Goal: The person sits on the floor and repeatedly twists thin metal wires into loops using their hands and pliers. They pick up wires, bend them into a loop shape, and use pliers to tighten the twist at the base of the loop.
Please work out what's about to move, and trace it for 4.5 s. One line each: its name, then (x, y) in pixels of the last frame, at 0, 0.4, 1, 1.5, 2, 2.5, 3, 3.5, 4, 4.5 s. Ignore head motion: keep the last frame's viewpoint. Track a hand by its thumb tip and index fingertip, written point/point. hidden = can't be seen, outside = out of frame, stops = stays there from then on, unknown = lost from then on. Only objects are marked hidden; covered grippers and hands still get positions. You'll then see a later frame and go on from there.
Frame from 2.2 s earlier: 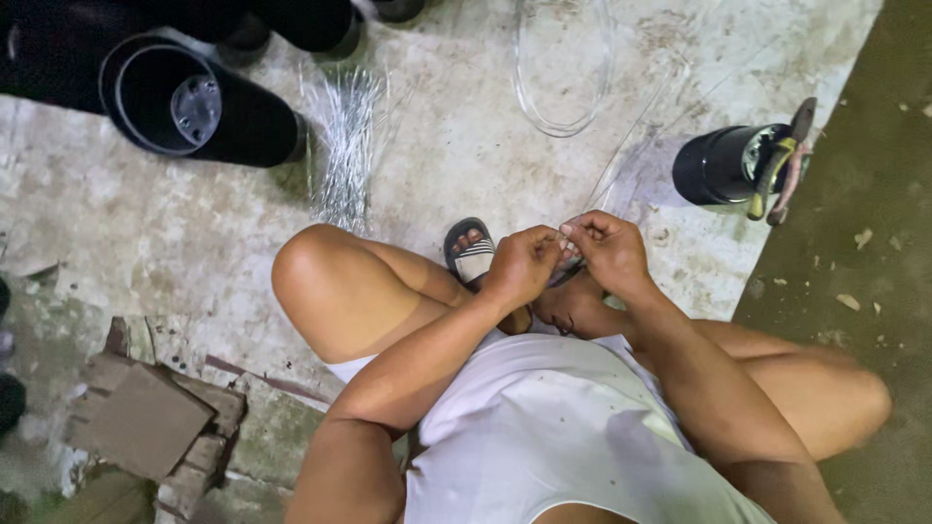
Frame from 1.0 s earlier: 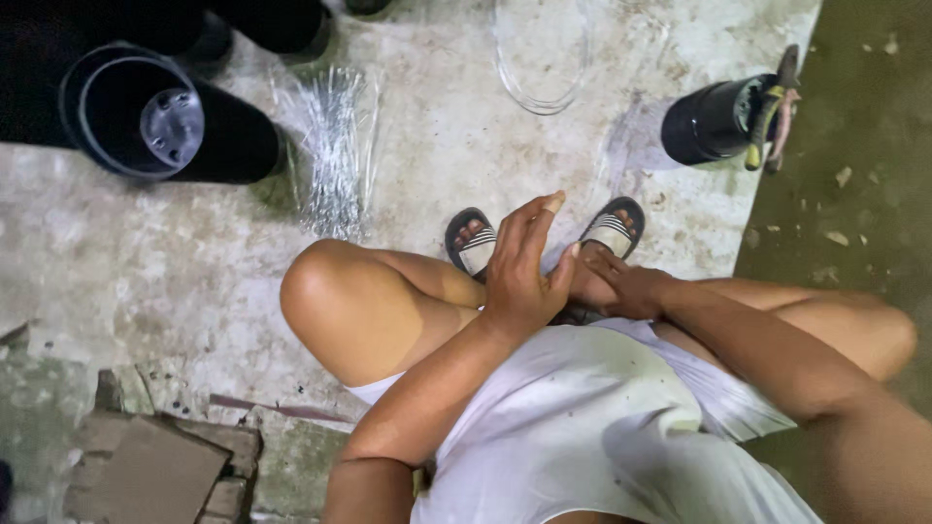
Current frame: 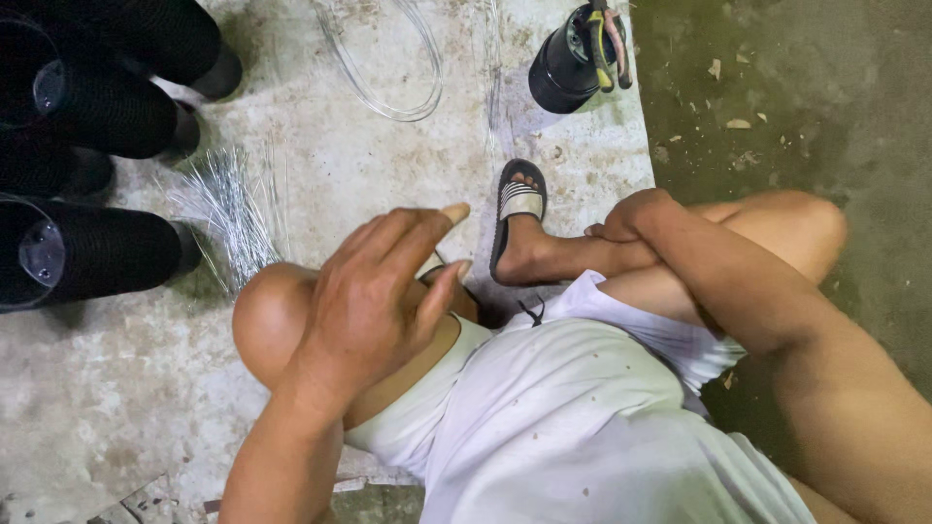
curved thin silver wire: hidden hidden hidden hidden (494, 75) (577, 171) (488, 204) (476, 228) (465, 193) (452, 154)
left hand: (458, 270)/(458, 209) (466, 177)/(464, 118) (456, 27)/(445, 1) (429, 20)/outside (429, 24)/(412, 0) (424, 25)/(377, 14) (427, 50)/(443, 39) (440, 46)/(452, 31) (438, 41)/(448, 30) (403, 44)/(417, 32)
right hand: (612, 204)/(628, 177) (677, 171)/(698, 157) (508, 144)/(507, 149) (475, 73)/(482, 88) (494, 66)/(491, 59) (595, 119)/(590, 105) (577, 170)/(572, 152) (505, 224)/(488, 227) (501, 220)/(484, 213) (464, 174)/(466, 148)

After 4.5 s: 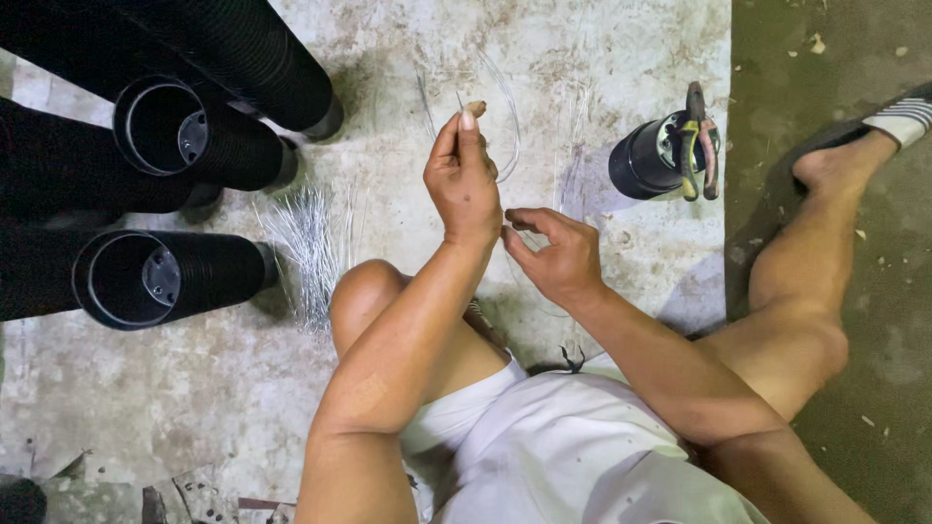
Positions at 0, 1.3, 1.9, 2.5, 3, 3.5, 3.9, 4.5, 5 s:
curved thin silver wire: (498, 215) (535, 209) (533, 208) (590, 220) (593, 228) (592, 231) (600, 229) (619, 258) (613, 262)
left hand: (468, 119)/(482, 108) (442, 130)/(461, 124) (441, 131)/(460, 125) (605, 232)/(601, 208) (600, 240)/(600, 239) (601, 240)/(601, 241) (615, 246)/(602, 249) (620, 276)/(601, 291) (625, 297)/(619, 295)
right hand: (507, 234)/(512, 211) (648, 260)/(657, 252) (646, 260)/(651, 257) (617, 237)/(620, 236) (606, 250)/(599, 248) (610, 253)/(607, 254) (612, 257)/(608, 254) (642, 295)/(644, 276) (638, 300)/(629, 300)

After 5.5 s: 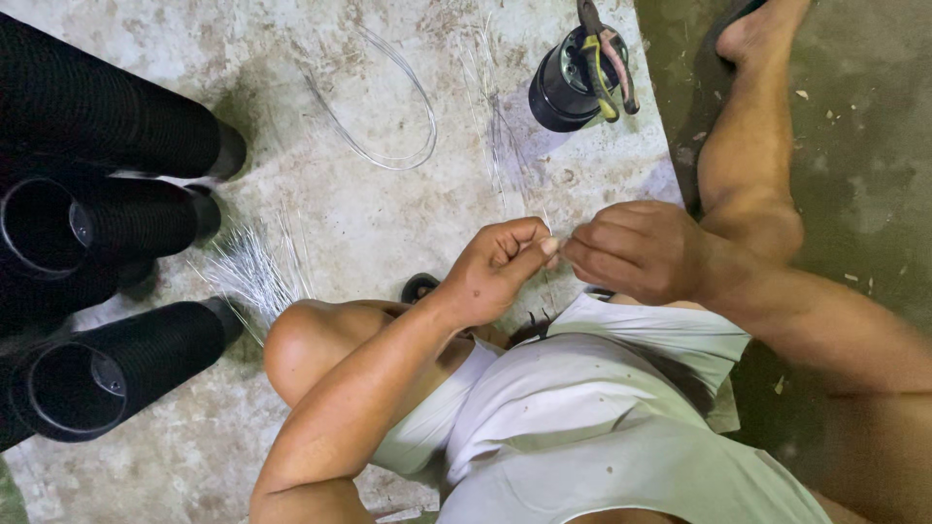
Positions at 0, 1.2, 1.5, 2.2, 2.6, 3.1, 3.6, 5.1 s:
curved thin silver wire: (555, 245) (558, 237) (557, 224) (551, 201) (537, 189) (448, 150) (369, 199) (378, 117)
left hand: (555, 244)/(551, 265) (553, 238)/(552, 259) (548, 226)/(556, 244) (534, 214)/(538, 184) (525, 205)/(529, 191) (453, 152)/(469, 145) (315, 141)/(334, 131) (384, 126)/(393, 108)
right hand: (576, 260)/(568, 246) (568, 249)/(565, 239) (572, 235)/(571, 227) (569, 200)/(569, 207) (558, 177)/(568, 186) (483, 211)/(468, 193) (471, 273)/(459, 284) (501, 205)/(507, 208)

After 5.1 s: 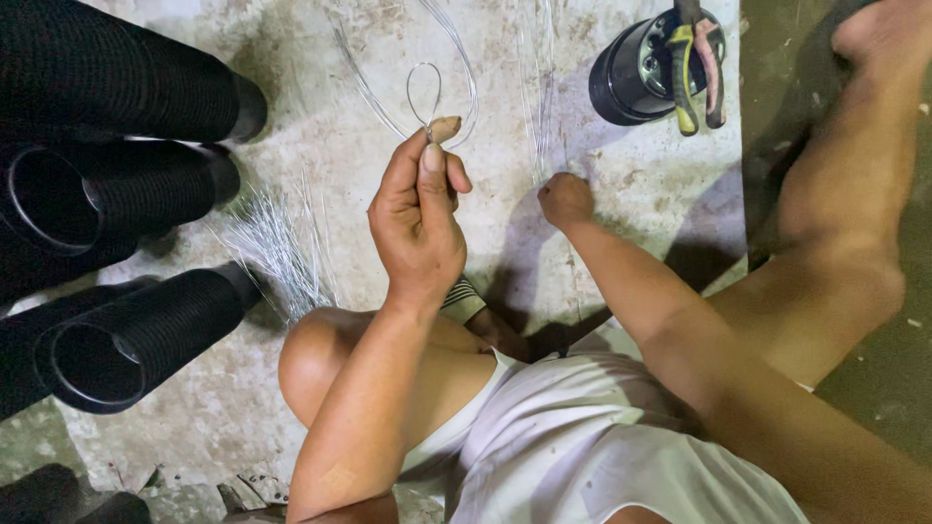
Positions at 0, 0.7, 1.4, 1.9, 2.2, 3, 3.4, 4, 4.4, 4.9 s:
curved thin silver wire: (430, 134) (498, 163) (611, 210) (622, 214) (619, 205) (620, 175) (610, 176) (630, 200) (642, 216) (643, 217)
straight thin silver wire: (542, 146) (580, 257) (684, 433) (648, 391) (631, 373) (595, 280) (577, 268) (622, 299) (650, 319) (664, 320)
left hand: (436, 150)/(450, 121) (502, 186)/(519, 153) (604, 235)/(632, 204) (610, 247)/(626, 222) (606, 231)/(624, 218) (611, 198)/(625, 192) (598, 212)/(601, 183) (614, 231)/(619, 215) (626, 242)/(632, 226) (630, 247)/(642, 228)
right hand: (543, 187)/(549, 191) (547, 257)/(540, 251) (654, 269)/(652, 256) (643, 217)/(645, 208) (648, 209)/(647, 179) (657, 139)/(663, 141) (648, 144)/(656, 155) (666, 177)/(664, 182) (726, 186)/(693, 192) (720, 187)/(693, 191)

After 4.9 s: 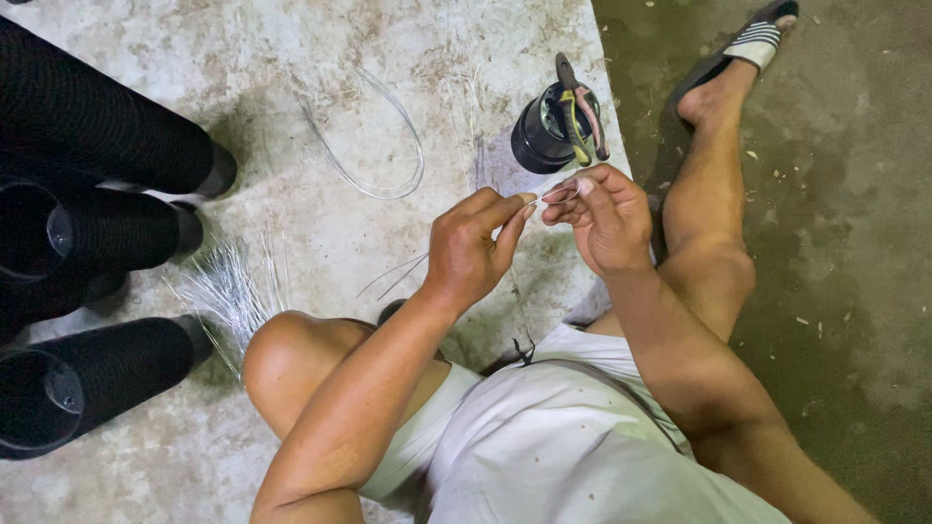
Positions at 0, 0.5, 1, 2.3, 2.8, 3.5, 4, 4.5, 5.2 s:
curved thin silver wire: (536, 201) (537, 202) (536, 206) (532, 205) (527, 206) (541, 236) (531, 219) (536, 225) (545, 243)
straight thin silver wire: (530, 204) (532, 205) (531, 209) (529, 208) (528, 217) (539, 233) (531, 226) (537, 231) (544, 245)
left hand: (526, 212)/(531, 196) (527, 215)/(530, 199) (524, 218)/(529, 202) (521, 215)/(524, 210) (521, 217)/(522, 208) (531, 246)/(534, 242) (521, 228)/(526, 218) (526, 238)/(531, 222) (532, 249)/(535, 245)
right hand: (587, 182)/(571, 187) (588, 192)/(574, 189) (569, 196)/(571, 192) (550, 207)/(552, 205) (535, 233)/(539, 230) (544, 219)/(544, 222) (545, 239)/(540, 242) (546, 250)/(558, 248) (558, 242)/(554, 248)

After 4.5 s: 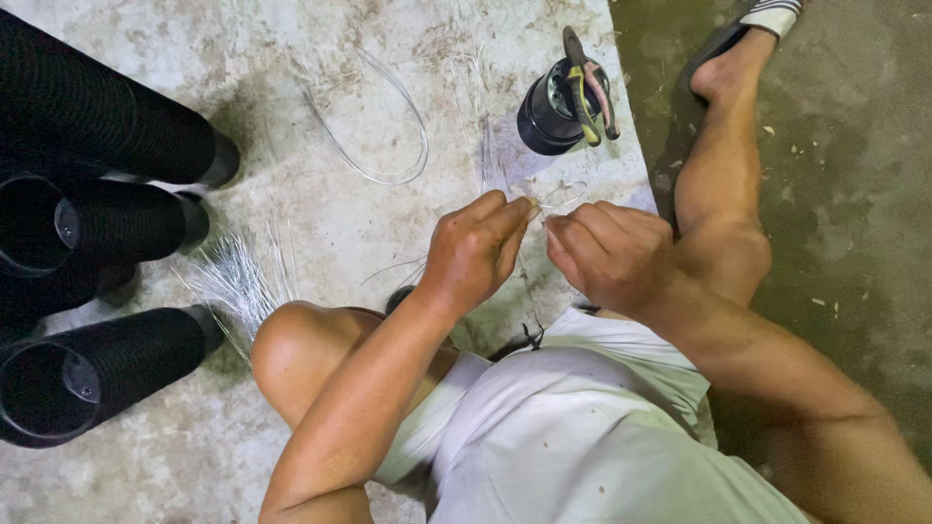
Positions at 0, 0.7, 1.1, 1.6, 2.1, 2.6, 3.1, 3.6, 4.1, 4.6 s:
curved thin silver wire: (539, 207) (549, 225) (543, 223) (539, 226) (549, 245) (548, 241) (547, 236) (557, 248) (554, 237) (562, 238)
straight thin silver wire: (540, 213) (548, 227) (543, 226) (541, 229) (549, 246) (543, 243) (544, 238) (554, 250) (552, 240) (559, 239)
left hand: (529, 220)/(533, 203) (535, 232)/(538, 227) (523, 232)/(532, 219) (527, 237)/(530, 223) (535, 257)/(541, 247) (531, 244)/(536, 236) (534, 242)/(522, 240) (543, 258)/(529, 252) (548, 242)/(529, 247) (551, 251)/(537, 247)
right hand: (549, 232)/(562, 230) (563, 223)/(559, 230) (560, 240)/(559, 249) (554, 249)/(558, 236) (565, 247)/(565, 239) (591, 228)/(579, 202) (558, 247)/(559, 231) (563, 264)/(565, 261) (565, 248)/(573, 233) (573, 243)/(580, 239)

